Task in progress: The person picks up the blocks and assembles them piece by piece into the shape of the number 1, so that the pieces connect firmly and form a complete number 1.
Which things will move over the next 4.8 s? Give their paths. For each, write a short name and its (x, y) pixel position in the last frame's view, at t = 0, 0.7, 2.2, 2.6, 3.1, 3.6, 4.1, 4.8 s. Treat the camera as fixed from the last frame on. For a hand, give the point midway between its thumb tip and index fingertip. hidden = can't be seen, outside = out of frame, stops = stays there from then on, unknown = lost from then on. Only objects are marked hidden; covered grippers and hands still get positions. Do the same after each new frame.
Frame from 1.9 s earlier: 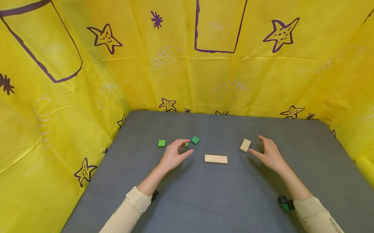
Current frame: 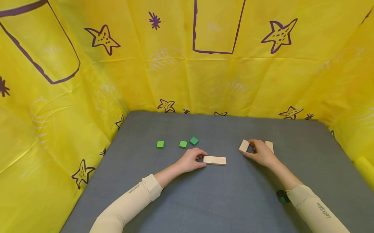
long wooden block: (215, 161) (215, 161) (214, 171) (215, 178) (217, 188) (217, 194) (217, 199) (216, 199)
left hand: (205, 162) (204, 162) (203, 172) (203, 180) (205, 190) (205, 195) (205, 200) (205, 201)

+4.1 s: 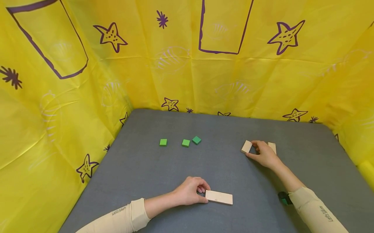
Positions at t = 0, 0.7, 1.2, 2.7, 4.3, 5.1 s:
short wooden block: (247, 147) (247, 147) (246, 147) (247, 147) (238, 154) (232, 162)
right hand: (249, 150) (249, 149) (249, 150) (248, 149) (241, 157) (234, 165)

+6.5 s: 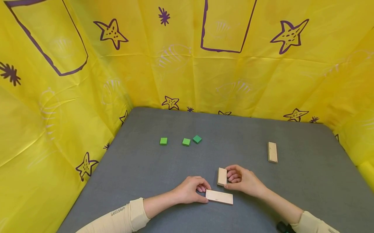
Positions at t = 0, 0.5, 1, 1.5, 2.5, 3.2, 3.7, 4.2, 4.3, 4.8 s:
right hand: (224, 180) (223, 184) (221, 186) (221, 186) (221, 184) (226, 179) (231, 175) (236, 171) (237, 170) (245, 164)

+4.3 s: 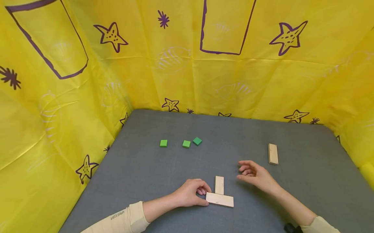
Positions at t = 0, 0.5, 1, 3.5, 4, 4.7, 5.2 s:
right hand: (238, 172) (246, 166) (252, 161) (276, 153) (277, 153) (274, 155) (273, 155)

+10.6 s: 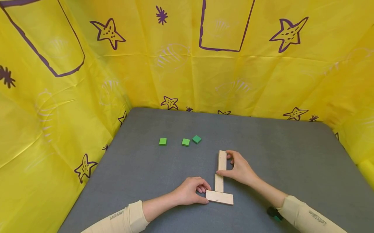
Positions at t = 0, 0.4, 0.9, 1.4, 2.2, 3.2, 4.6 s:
right hand: (220, 164) (219, 164) (217, 165) (218, 164) (219, 163) (220, 157) (213, 145)

